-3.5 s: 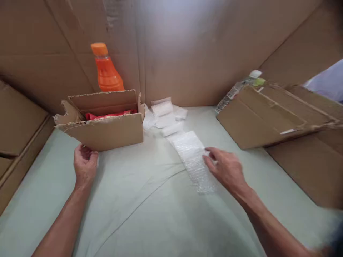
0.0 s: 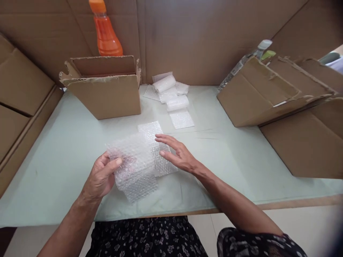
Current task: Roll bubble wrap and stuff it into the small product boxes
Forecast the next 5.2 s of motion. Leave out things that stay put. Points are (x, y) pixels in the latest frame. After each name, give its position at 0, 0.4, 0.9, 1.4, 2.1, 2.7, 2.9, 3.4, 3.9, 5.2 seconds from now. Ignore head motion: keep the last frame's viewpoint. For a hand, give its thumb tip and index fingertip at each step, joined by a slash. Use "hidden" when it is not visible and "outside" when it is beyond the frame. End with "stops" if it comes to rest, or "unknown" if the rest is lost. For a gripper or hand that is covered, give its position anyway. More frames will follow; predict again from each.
small cardboard box of red snack packets: (105, 89) (105, 89) (105, 89) (105, 89) (105, 89) (105, 89) (105, 89) (105, 89) (105, 89) (113, 89)
bubble wrap sheet: (134, 163) (148, 175) (160, 172) (161, 176) (153, 157) (151, 161) (149, 157) (149, 156) (145, 171) (117, 66)
bubble wrap sheet: (158, 148) (157, 173) (162, 172) (161, 177) (153, 158) (150, 161) (148, 157) (148, 157) (143, 171) (109, 61)
left hand: (124, 157)/(121, 153) (133, 158)/(128, 157) (148, 155)/(148, 142) (159, 176)/(162, 156) (150, 173)/(151, 157) (148, 170)/(147, 154) (149, 174)/(149, 159) (142, 155)/(139, 143) (142, 169)/(132, 147) (91, 102)/(98, 99)
right hand: (158, 153)/(151, 141) (166, 205)/(160, 193) (182, 206)/(174, 201) (183, 216)/(177, 211) (174, 186)/(164, 180) (170, 176)/(163, 171) (165, 172)/(156, 170) (160, 166)/(153, 160) (153, 176)/(148, 165) (122, 63)/(117, 61)

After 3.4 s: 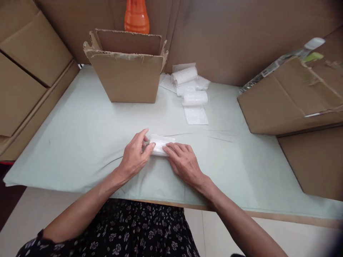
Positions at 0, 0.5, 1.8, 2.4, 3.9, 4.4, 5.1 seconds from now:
small cardboard box of red snack packets: (129, 69) (129, 69) (130, 64) (130, 69) (84, 61) (74, 66) (74, 66)
bubble wrap sheet: (161, 146) (158, 159) (148, 45) (121, 69) hidden hidden hidden
bubble wrap sheet: (161, 146) (158, 159) (148, 45) (121, 69) hidden hidden hidden
left hand: (153, 143)/(152, 131) (153, 157)/(145, 133) (113, 79)/(120, 77) (111, 74)/(119, 71) (90, 91)/(71, 79) (87, 93)/(77, 88) (145, 148)/(151, 140)
right hand: (169, 158)/(162, 150) (164, 165)/(159, 154) (152, 39)/(146, 37) (130, 70)/(122, 74) unknown

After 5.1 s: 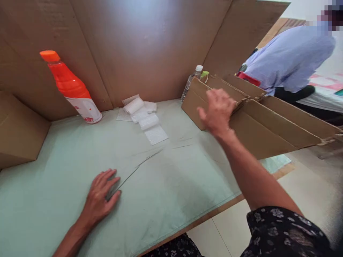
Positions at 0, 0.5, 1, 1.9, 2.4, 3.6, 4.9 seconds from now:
cardboard box of purple and white packs: (203, 102) (223, 140) (205, 173) (91, 146) (73, 122) stops
long bubble wrap strip: (152, 127) (152, 127) (152, 127) (152, 126) (170, 172) (124, 193) (125, 191)
left hand: (116, 191)/(119, 180) (123, 193)/(126, 184) (168, 203)/(153, 172) (90, 166)/(76, 163) (133, 195)/(103, 162) (69, 205)/(75, 188) (102, 214)/(110, 205)
right hand: (197, 110)/(203, 95) (236, 152)/(233, 151) (226, 177)/(211, 170) (154, 117)/(151, 116) (178, 171)/(170, 169) (161, 161)/(161, 156) (136, 192)/(130, 185)

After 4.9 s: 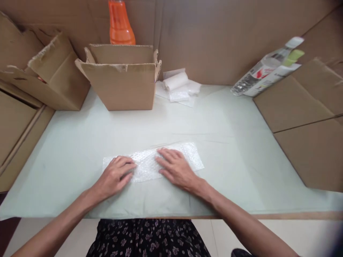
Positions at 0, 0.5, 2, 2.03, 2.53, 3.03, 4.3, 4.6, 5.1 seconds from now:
cardboard box of purple and white packs: (123, 80) (123, 80) (123, 80) (123, 80) (123, 80) (123, 80) (87, 119) (6, 136) (36, 121)
long bubble wrap strip: (152, 163) (160, 163) (143, 159) (142, 160) (124, 31) (130, 66) (88, 116) (10, 132) (2, 122)
left hand: (131, 174)/(139, 170) (119, 173)/(121, 166) (124, 159)/(120, 161) (124, 159)/(120, 162) (81, 36)/(79, 40) (107, 70)/(106, 63) (94, 158)/(75, 145) (59, 170)/(12, 170) (77, 168)/(63, 161)
right hand: (163, 169)/(157, 160) (202, 153)/(204, 153) (163, 151)/(168, 152) (162, 151)/(167, 153) (150, 28)/(154, 29) unknown

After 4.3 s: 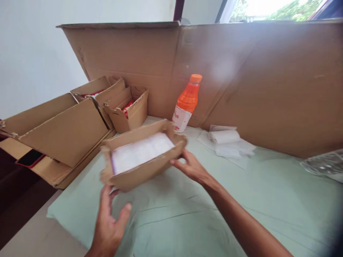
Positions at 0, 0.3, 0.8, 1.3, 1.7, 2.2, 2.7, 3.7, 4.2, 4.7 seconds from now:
cardboard box of purple and white packs: (144, 156) (88, 150) (100, 142) stops
cardboard box of red and beige snack bags: hidden hidden hidden hidden hidden outside outside (182, 129) stops
long bubble wrap strip: (143, 151) (88, 144) (87, 136) hidden hidden hidden hidden hidden hidden hidden
bubble wrap sheet: hidden hidden hidden (230, 155) (230, 155) (230, 155) (230, 155) (224, 151) (247, 149) (196, 211)
curled bubble wrap sheet: (225, 136) (225, 136) (225, 136) (225, 136) (225, 136) (225, 136) (225, 136) (225, 136) (258, 150) (228, 228)
left hand: (135, 196)/(124, 175) (104, 194)/(78, 179) (112, 195)/(102, 180) (160, 217)/(160, 200) (187, 246)/(198, 237) outside/(197, 225) outside/(201, 223) (161, 140)/(156, 135) (156, 140)/(148, 129) (213, 222)/(204, 211)
right hand: (180, 160)/(180, 151) (124, 151)/(126, 140) (120, 173)/(120, 164) (218, 233)/(214, 216) unknown

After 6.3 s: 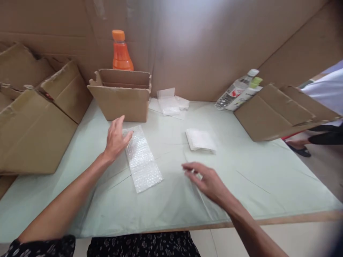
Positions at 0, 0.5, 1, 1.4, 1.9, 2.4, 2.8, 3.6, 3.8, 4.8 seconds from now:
bubble wrap sheet: (141, 158) (141, 158) (141, 158) (141, 158) (141, 158) (141, 158) (141, 158) (141, 158) (141, 158) (131, 163)
curled bubble wrap sheet: (200, 140) (189, 149) (172, 174) (164, 178) (139, 156) (142, 152) (139, 165) (133, 147) (133, 147) (134, 151)
left hand: (133, 133)/(127, 117) (153, 168)/(154, 150) (129, 166)/(134, 157) (154, 186)/(154, 172) (141, 172)/(138, 169) (143, 174)/(142, 168) (136, 190)/(136, 178) (126, 186)/(123, 174) (120, 199)/(123, 178) (128, 185)/(129, 169)
right hand: (187, 173)/(179, 166) (195, 141)/(192, 143) (171, 161)/(175, 170) (167, 171)/(175, 178) (132, 131)/(124, 124) (150, 135)/(148, 134) (147, 140)/(151, 141) (147, 134)/(145, 131) (161, 188)/(148, 180) (141, 174)/(136, 173)

